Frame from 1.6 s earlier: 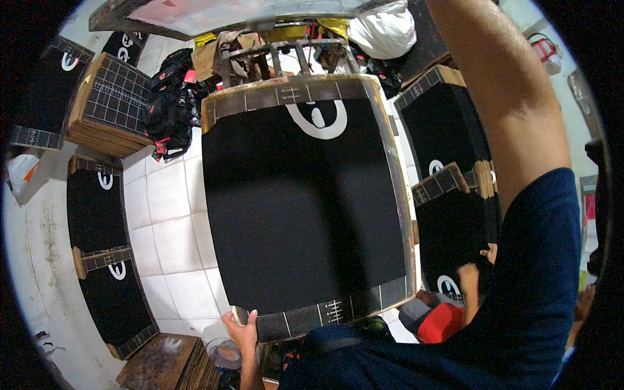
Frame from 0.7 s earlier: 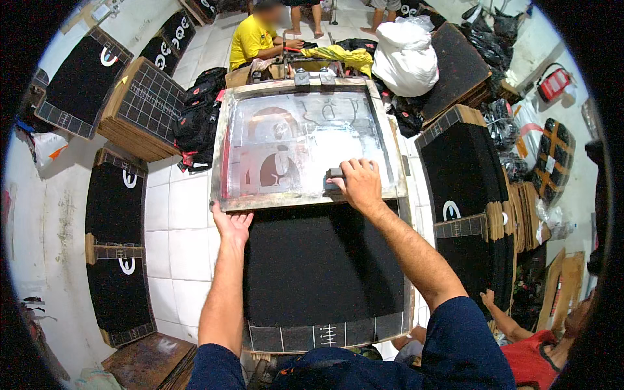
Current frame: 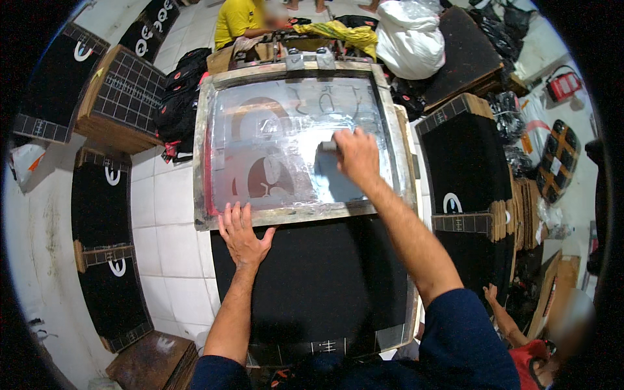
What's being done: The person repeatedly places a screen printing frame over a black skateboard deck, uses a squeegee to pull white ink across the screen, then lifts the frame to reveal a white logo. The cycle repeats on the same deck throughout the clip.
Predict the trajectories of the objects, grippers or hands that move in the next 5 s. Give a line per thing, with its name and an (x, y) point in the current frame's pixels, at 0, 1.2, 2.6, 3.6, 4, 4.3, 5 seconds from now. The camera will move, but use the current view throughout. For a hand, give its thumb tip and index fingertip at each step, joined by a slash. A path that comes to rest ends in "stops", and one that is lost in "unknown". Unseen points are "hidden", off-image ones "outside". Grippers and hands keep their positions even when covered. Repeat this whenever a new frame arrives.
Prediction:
screen printing frame: (294, 144) (295, 147) (299, 147) (305, 43) (193, 18) (225, 18) (324, 5)
small squeegee: (333, 148) (342, 173) (340, 143) hidden hidden hidden hidden
left hand: (270, 229)/(248, 205) (267, 229)/(250, 208) (266, 228)/(248, 212) (196, 157)/(150, 141) (304, 234)/(286, 209) (304, 231)/(286, 208) (241, 328)/(244, 333)
right hand: (340, 162)/(338, 142) (352, 180)/(345, 163) (347, 151)/(341, 132) (449, 166)/(454, 138) (402, 364)/(393, 361) (400, 359)/(392, 357) (426, 366)/(418, 363)

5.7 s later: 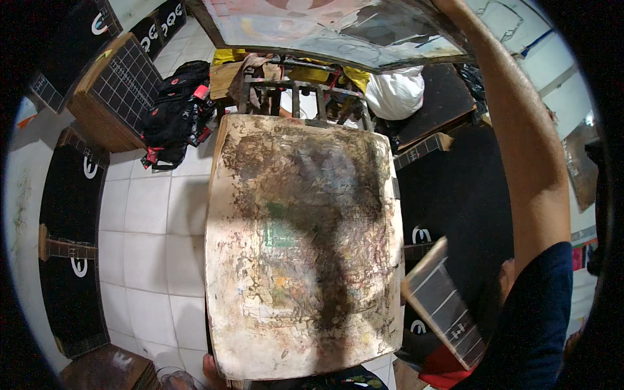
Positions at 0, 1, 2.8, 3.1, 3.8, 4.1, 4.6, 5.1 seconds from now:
screen printing frame: (331, 27) (317, 28) (299, 49) (303, 79) (312, 148) (301, 157) (292, 158) (302, 158)
small squeegee: hidden outside hidden hidden (347, 184) (327, 189) (328, 144) (333, 197)
board with black fabric and white logo: hidden (86, 334) (295, 257) (295, 257) (306, 254) stops

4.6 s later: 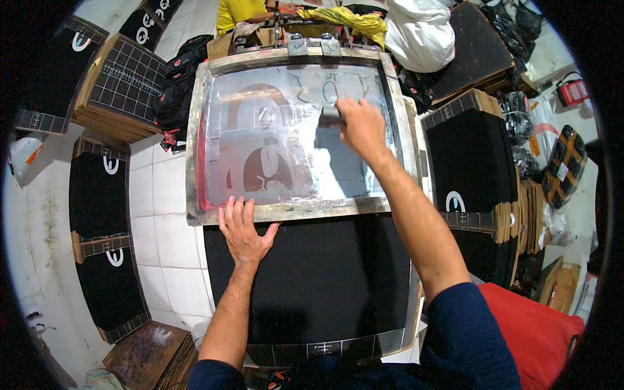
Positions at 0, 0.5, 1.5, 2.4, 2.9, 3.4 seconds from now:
screen printing frame: (294, 136) (303, 137) (300, 137) (309, 142) (285, 50) (281, 3)
small squeegee: (335, 115) (342, 181) (339, 117) (342, 188) hidden hidden
left hand: (274, 223)/(251, 200) (271, 220)/(252, 203) (268, 225)/(252, 205) (267, 222)/(250, 204) (160, 110)/(115, 70) (165, 211)/(124, 191)
right hand: (343, 133)/(341, 113) (356, 181)/(349, 168) (349, 133)/(345, 117) (349, 197)/(348, 186) outside/(421, 23) unknown

